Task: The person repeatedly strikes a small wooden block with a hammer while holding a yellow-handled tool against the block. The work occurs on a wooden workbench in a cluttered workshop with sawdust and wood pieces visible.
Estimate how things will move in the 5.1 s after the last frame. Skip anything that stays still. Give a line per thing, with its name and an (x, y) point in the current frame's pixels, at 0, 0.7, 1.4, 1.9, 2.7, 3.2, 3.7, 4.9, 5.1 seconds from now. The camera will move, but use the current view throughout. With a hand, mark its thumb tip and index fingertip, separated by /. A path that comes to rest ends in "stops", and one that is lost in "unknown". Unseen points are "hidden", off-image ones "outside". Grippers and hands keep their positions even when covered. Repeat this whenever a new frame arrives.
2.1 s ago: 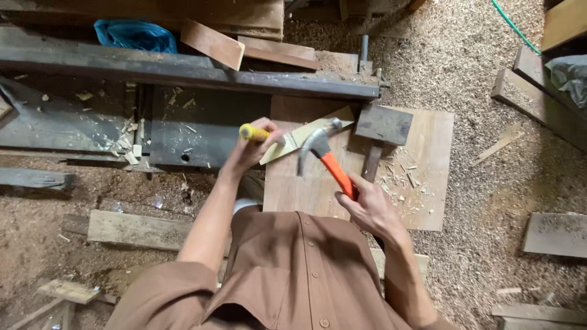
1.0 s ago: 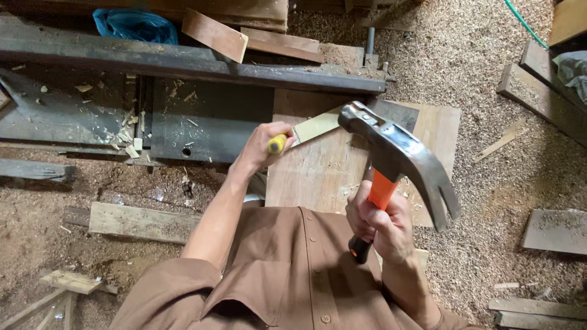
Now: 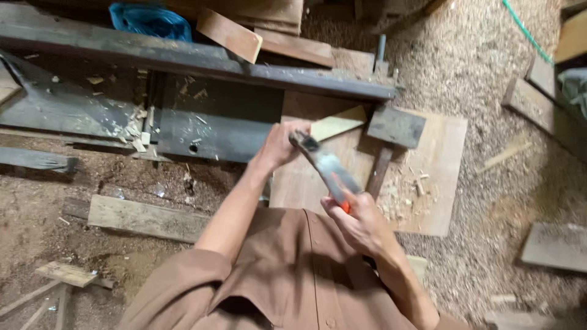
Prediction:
claw hammer with orange handle: (338, 191) (341, 177) (337, 195) (331, 177) (341, 191) (356, 174) (331, 177) (348, 203) (333, 186)
yellow-handled chisel: (302, 138) (302, 130) (299, 127) (300, 128) (302, 130) (301, 125) (309, 126) (305, 129) (312, 129)
left hand: (305, 138)/(301, 133) (306, 136)/(303, 130) (306, 132)/(304, 125) (308, 132)/(307, 121) (304, 132)/(304, 128) (310, 127)/(304, 125) (311, 132)/(307, 126) stops
right hand: (323, 200)/(326, 182) (316, 222)/(313, 225) (342, 227)/(322, 234) (339, 204)/(326, 226) (323, 217)/(328, 223) (337, 204)/(344, 216) (332, 205)/(336, 209) (332, 212)/(335, 221) (337, 213)/(338, 219)

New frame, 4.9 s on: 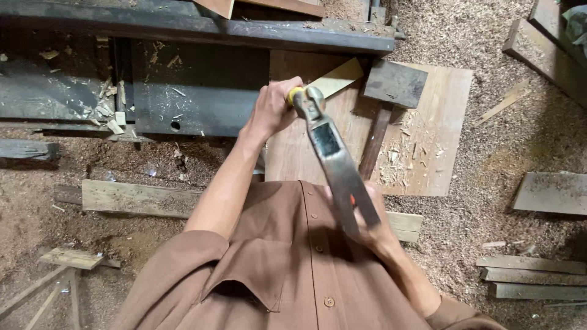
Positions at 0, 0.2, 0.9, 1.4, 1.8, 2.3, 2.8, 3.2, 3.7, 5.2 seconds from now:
claw hammer with orange handle: (345, 179) (329, 159) (354, 174) (338, 162) (342, 162) (352, 142) (332, 147) (335, 149) (333, 147) (344, 155)
left hand: (299, 104)/(297, 94) (301, 101)/(298, 93) (302, 106)/(299, 95) (298, 97)/(297, 93) (298, 99)/(299, 92) (303, 91)/(297, 94) (306, 99)/(301, 93) (304, 99)/(301, 95) (308, 100)/(305, 93) (298, 95)/(293, 90)
right hand: (328, 190)/(331, 198) (333, 188)/(334, 193) (336, 185)/(342, 192) (329, 184)/(342, 198) (332, 183)/(346, 197) (343, 183)/(346, 191) (329, 186)/(338, 199) (333, 186)/(346, 202) (335, 186)/(340, 196) (333, 178)/(342, 187)

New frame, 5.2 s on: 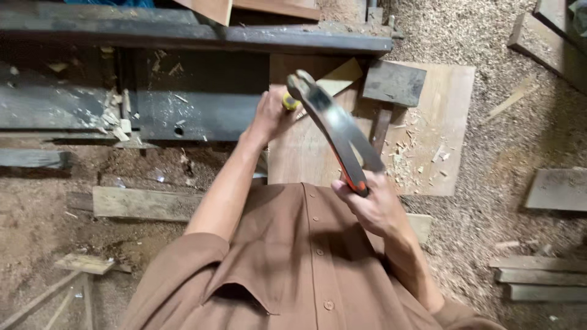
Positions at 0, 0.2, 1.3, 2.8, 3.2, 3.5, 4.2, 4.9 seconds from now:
claw hammer with orange handle: (347, 160) (336, 150) (372, 159) (372, 176) (351, 166) (325, 161) (358, 180) (332, 158)
yellow-handled chisel: (290, 103) (293, 108) (300, 105) (292, 109) (280, 103) (279, 104) (276, 107) (288, 115)
left hand: (301, 103)/(296, 99) (305, 106)/(299, 103) (309, 106)/(303, 104) (304, 107)/(299, 108) (298, 103)/(296, 104) (303, 113)/(299, 110) (293, 102)/(287, 107) (302, 113)/(292, 108)
right hand: (336, 184)/(345, 192) (333, 178)/(338, 187) (352, 202)/(361, 214) (346, 206)/(354, 216) (341, 197)/(351, 203) (328, 190)/(328, 187) (341, 214)/(346, 210) (330, 191)/(336, 202)

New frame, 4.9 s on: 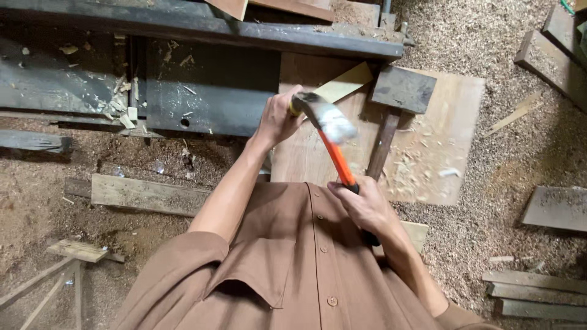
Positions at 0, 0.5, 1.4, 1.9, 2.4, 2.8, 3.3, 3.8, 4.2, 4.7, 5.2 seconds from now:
claw hammer with orange handle: (336, 154) (351, 152) (369, 162) (361, 147) (383, 168) (381, 164) (346, 162) (369, 168) (359, 162) (339, 158) (364, 174)
yellow-handled chisel: (293, 108) (288, 108) (305, 103) (298, 104) (308, 104) (312, 106) (302, 103) (304, 96) (297, 94) (289, 99) (294, 105)
left hand: (307, 107)/(298, 101) (307, 104)/(301, 105) (314, 105)/(304, 86) (312, 100)/(305, 101) (315, 103)/(309, 97) (313, 105)/(310, 99) (311, 98)/(306, 96) (312, 98)/(302, 95) (309, 96)/(303, 89) (301, 96)/(294, 96) (303, 101)/(296, 102)
right hand: (333, 187)/(337, 198) (342, 188)/(346, 195) (346, 193)/(355, 206) (349, 185)/(350, 191) (346, 193)/(359, 210) (350, 198)/(364, 217) (344, 204)/(343, 206) (344, 203)/(356, 214) (345, 194)/(353, 202) (338, 192)/(340, 197) (345, 205)/(355, 208)

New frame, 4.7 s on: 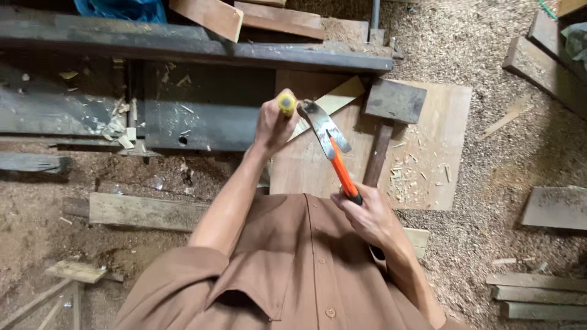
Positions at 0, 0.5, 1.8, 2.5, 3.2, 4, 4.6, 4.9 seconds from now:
claw hammer with orange handle: (337, 162) (362, 178) (350, 162) (334, 165) (351, 159) (360, 160) (341, 165) (351, 165)
yellow-handled chisel: (286, 105) (291, 110) (301, 107) (287, 111) (294, 106) (312, 105) (291, 98) (279, 105)
left hand: (299, 101)/(291, 102) (300, 106)/(293, 107) (304, 106)/(299, 100) (301, 107)/(303, 101) (304, 107)/(299, 105) (313, 107)/(304, 93) (303, 95)/(299, 100) (294, 97)/(291, 104)
right hand: (337, 196)/(338, 201) (344, 209)/(354, 211) (342, 197)/(347, 207) (336, 202)/(340, 205) (342, 201)/(345, 205) (348, 199)/(355, 209) (341, 201)/(341, 203) (344, 197)/(350, 206)

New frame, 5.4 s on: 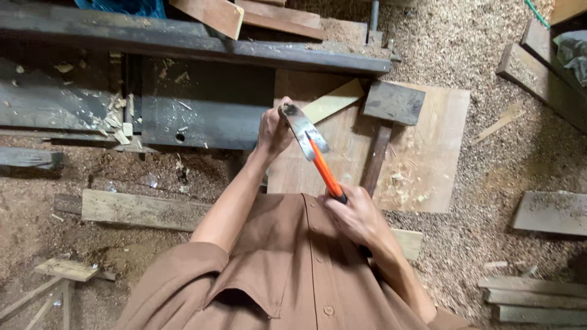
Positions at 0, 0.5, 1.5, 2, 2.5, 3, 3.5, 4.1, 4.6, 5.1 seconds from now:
claw hammer with orange handle: (321, 163) (321, 162) (330, 163) (334, 159) (368, 167) (355, 157) (341, 165) (373, 179) (354, 179) (349, 168)
yellow-handled chisel: (283, 112) (283, 112) (293, 118) (287, 116) (301, 111) (307, 113) (300, 110) (293, 111) (298, 116) (294, 112)
left hand: (299, 114)/(292, 114) (298, 115)/(294, 115) (303, 113)/(301, 110) (303, 114)/(298, 111) (313, 104)/(307, 106) (315, 110)/(310, 107) (311, 110)/(307, 107) (300, 109)/(296, 112) (307, 118)/(300, 108) (306, 106)/(303, 111)
right hand: (326, 199)/(327, 203) (322, 197)/(330, 207) (334, 205)/(336, 211) (333, 197)/(336, 204) (356, 210)/(364, 220) (344, 201)/(348, 205) (338, 201)/(342, 207) (354, 220)/(361, 228) (343, 214)/(354, 228) (346, 204)/(352, 212)

